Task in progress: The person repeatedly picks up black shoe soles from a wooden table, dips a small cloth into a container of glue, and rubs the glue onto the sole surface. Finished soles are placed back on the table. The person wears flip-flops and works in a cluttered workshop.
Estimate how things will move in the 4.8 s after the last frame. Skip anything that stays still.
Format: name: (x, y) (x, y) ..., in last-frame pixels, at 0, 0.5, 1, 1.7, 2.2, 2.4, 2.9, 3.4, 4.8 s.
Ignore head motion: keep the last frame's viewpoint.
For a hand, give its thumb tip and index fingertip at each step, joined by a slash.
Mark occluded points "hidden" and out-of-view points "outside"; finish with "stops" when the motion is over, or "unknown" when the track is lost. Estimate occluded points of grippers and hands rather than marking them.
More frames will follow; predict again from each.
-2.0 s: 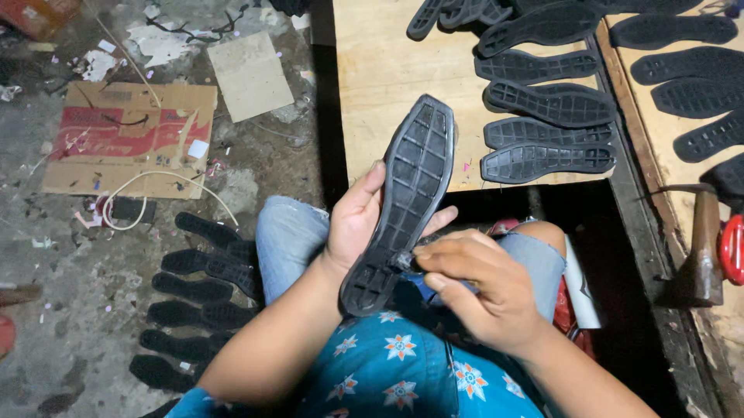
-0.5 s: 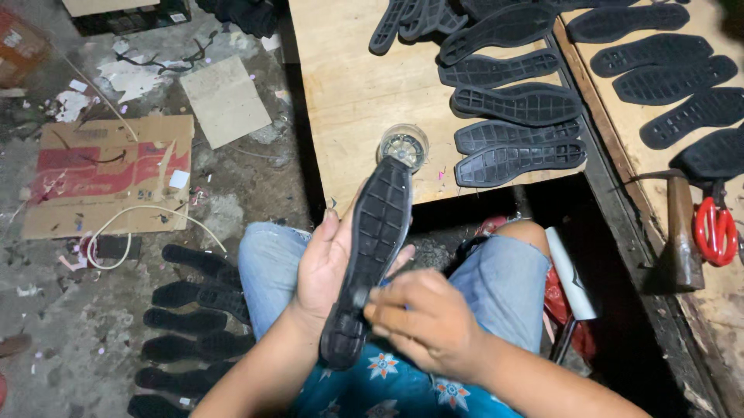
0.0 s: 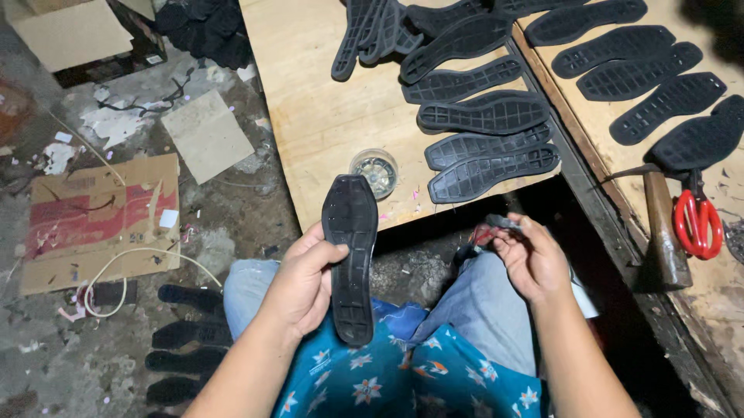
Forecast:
black grid-patterned shoe sole: (351, 255) (461, 86) (462, 76) (447, 80) stops
small cloth glue applicator: (502, 223) (510, 252) (506, 265) (503, 280) (498, 280) (495, 281) (483, 270) (480, 230) (467, 220)
bunch of black shoe soles: (374, 29) (374, 29) (374, 29) (370, 17) (383, 17) (386, 13) (357, 9) (279, 100) (302, 199)
left hand: (344, 250)/(355, 222) (436, 98)/(443, 70) (430, 55)/(440, 34) (377, 2)/(377, 29) (400, 9)/(400, 17) (400, 2)/(403, 8) outside (272, 92)/(284, 90) (304, 181)/(312, 183)
right hand: (527, 219)/(511, 216) (540, 251)/(525, 245) (529, 262)/(516, 258) (523, 265)/(503, 262) (520, 265)/(502, 265) (522, 265)/(504, 265) (512, 263)/(500, 253) (501, 226)/(489, 223) (487, 215)/(478, 213)

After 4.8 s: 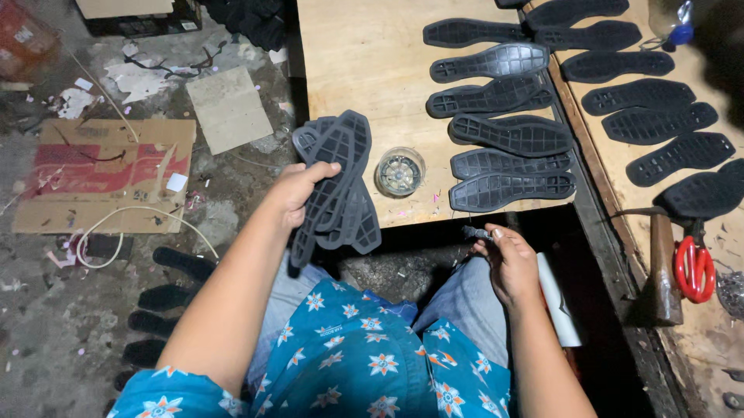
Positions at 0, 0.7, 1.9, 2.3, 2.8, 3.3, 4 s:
small cloth glue applicator: (478, 233) (430, 197) (420, 175) (406, 206) (349, 257) (380, 228) (375, 250)
bunch of black shoe soles: (335, 183) (301, 338) (253, 317) (253, 317) (253, 317) (253, 317) hidden
black grid-patterned shoe sole: hidden hidden (128, 304) (298, 294) (332, 309) (335, 307) (327, 305)
left hand: (334, 168)/(341, 171) (295, 348)/(301, 335) (123, 286)/(131, 236) (286, 290)/(298, 213) (326, 301)/(346, 222) (330, 298)/(355, 230) (316, 291)/(337, 223)
right hand: (498, 232)/(489, 229) (449, 202)/(445, 193) (435, 184)/(434, 174) (443, 213)/(427, 202) (384, 269)/(377, 254) (410, 235)/(402, 225) (402, 249)/(397, 243)

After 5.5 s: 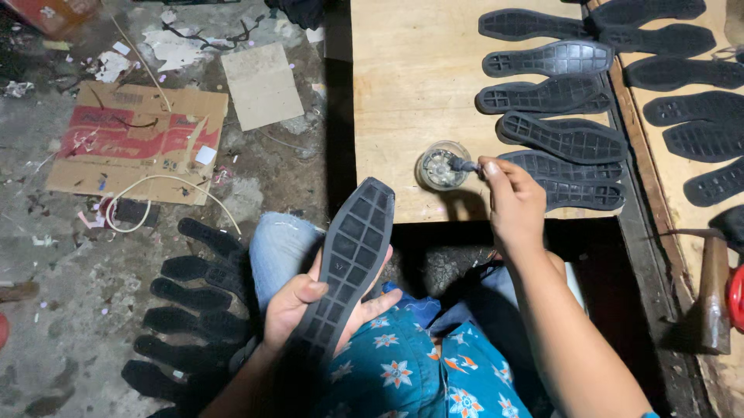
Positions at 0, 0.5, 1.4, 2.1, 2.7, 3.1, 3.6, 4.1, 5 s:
small cloth glue applicator: (463, 165) (439, 206) (432, 238) (392, 293) (398, 297) (395, 296) (404, 282) (407, 283) (437, 228)
black grid-patterned shoe sole: (343, 276) (359, 286) (387, 237) (386, 199) (394, 190) (423, 209) (429, 209) (420, 233) (406, 270)
left hand: (327, 276)/(357, 229) (342, 295)/(384, 225) (369, 237)/(398, 182) (366, 215)/(394, 163) (376, 198)/(402, 146) (408, 214)/(436, 162) (417, 218)/(438, 158) (364, 205)/(434, 187) (342, 211)/(442, 210)
right hand: (489, 167)/(480, 162) (476, 212)/(464, 201) (462, 255)/(455, 238) (427, 315)/(417, 296) (432, 343)/(412, 319) (432, 327)/(418, 309) (437, 314)/(423, 297) (441, 332)/(423, 298) (454, 264)/(447, 242)

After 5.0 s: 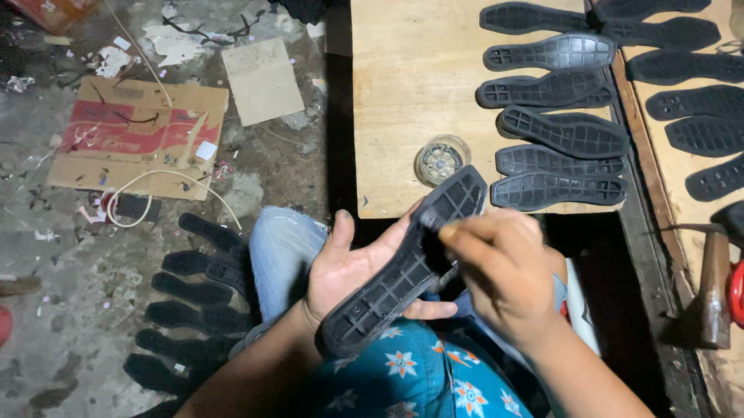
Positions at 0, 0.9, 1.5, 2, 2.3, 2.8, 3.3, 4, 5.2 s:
small cloth glue applicator: (432, 221) (460, 207) (450, 223) (384, 290) (388, 278) (389, 285) (503, 266) (504, 264) (444, 163)
black grid-patterned shoe sole: (402, 262) (402, 279) (395, 276) (401, 238) (401, 211) (367, 196) (333, 91) (408, 117) (410, 119)
left hand: (339, 204)/(438, 204) (333, 248)/(422, 235) (319, 238)/(410, 224) (339, 199)/(417, 189) (356, 176)/(417, 158) (345, 174)/(369, 159) (311, 80)/(296, 77) (358, 116)/(361, 115) (274, 368)/(274, 315)
right hand: (450, 257)/(442, 234) (483, 234)/(482, 218) (466, 256)/(470, 244) (413, 304)/(409, 287) (408, 304)/(406, 281) (416, 316)/(412, 295) (529, 275)/(516, 267) (523, 275)/(513, 265) (451, 170)/(452, 162)

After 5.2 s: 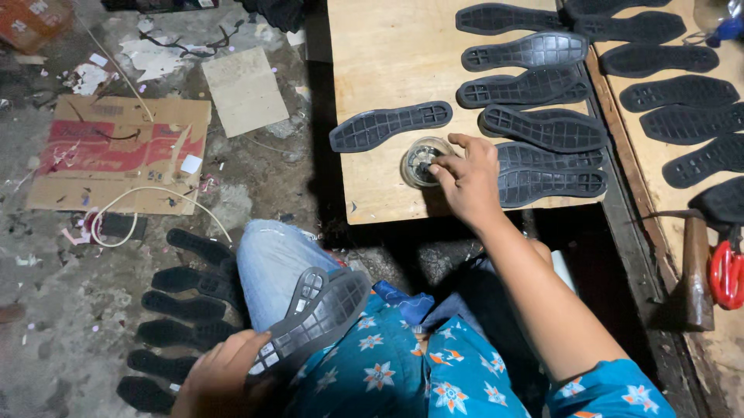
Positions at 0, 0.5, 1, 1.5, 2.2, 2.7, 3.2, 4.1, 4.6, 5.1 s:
small cloth glue applicator: (428, 165) (436, 176) (439, 190) (400, 235) (425, 214) (425, 226) (398, 265) (408, 254) (387, 293) (393, 295)
black grid-patterned shoe sole: (309, 326) (249, 317) (335, 284) (362, 277) (359, 278) (355, 275) (372, 242) (379, 204) (384, 192) (388, 208)
left hand: (270, 380)/(266, 326) (166, 261)/(230, 245) (306, 290)/(355, 233) (332, 300)/(374, 229) (332, 303)/(374, 231) (315, 282)/(370, 225) (331, 246)/(386, 192) (339, 214)/(384, 155) (354, 194)/(386, 137) (363, 195)/(396, 152)
right hand: (435, 171)/(436, 163) (445, 180)/(446, 172) (471, 188)/(458, 184) (434, 244)/(425, 231) (457, 218)/(451, 208) (459, 231)/(452, 220) (432, 270)/(425, 262) (441, 261)/(435, 251) (414, 297)/(414, 286) (416, 300)/(414, 289)

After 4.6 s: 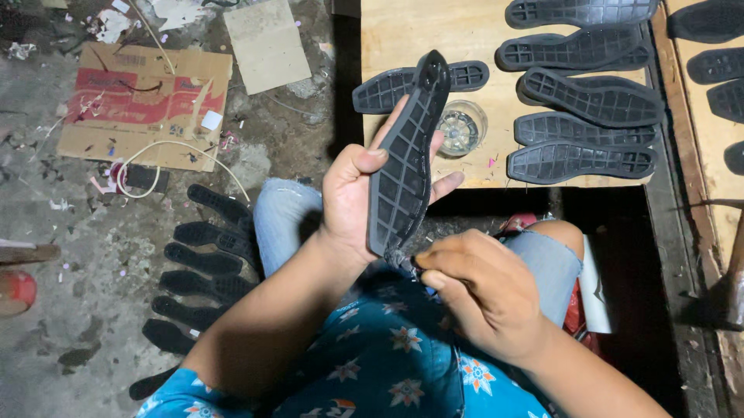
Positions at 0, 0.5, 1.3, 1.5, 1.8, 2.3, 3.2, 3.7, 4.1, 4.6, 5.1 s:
small cloth glue applicator: (405, 264) (411, 266) (397, 259) (432, 203) (458, 192) (457, 136) (436, 193) (449, 149) (424, 187) (382, 234) (395, 244)
black grid-patterned shoe sole: (408, 157) (411, 175) (434, 188) (440, 204) (425, 203) (338, 209) (393, 205) (404, 215) (410, 203) (406, 155) (383, 141)
left hand: (376, 156)/(415, 95) (386, 158)/(424, 113) (370, 136)/(457, 125) (378, 146)/(469, 144) (357, 147)/(449, 140) (239, 197)/(347, 159) (314, 169)/(408, 150) (324, 186)/(421, 170) (340, 167)/(430, 150) (327, 126)/(414, 99) (295, 112)/(384, 76)
right hand: (433, 271)/(434, 259) (435, 274)/(433, 262) (438, 309)/(423, 275) (449, 246)/(442, 214) (493, 226)/(481, 211) (468, 149)/(466, 137) (475, 202)/(466, 186) (480, 174)/(476, 157) (455, 204)/(452, 188) (405, 267)/(405, 246) (421, 268)/(420, 249)

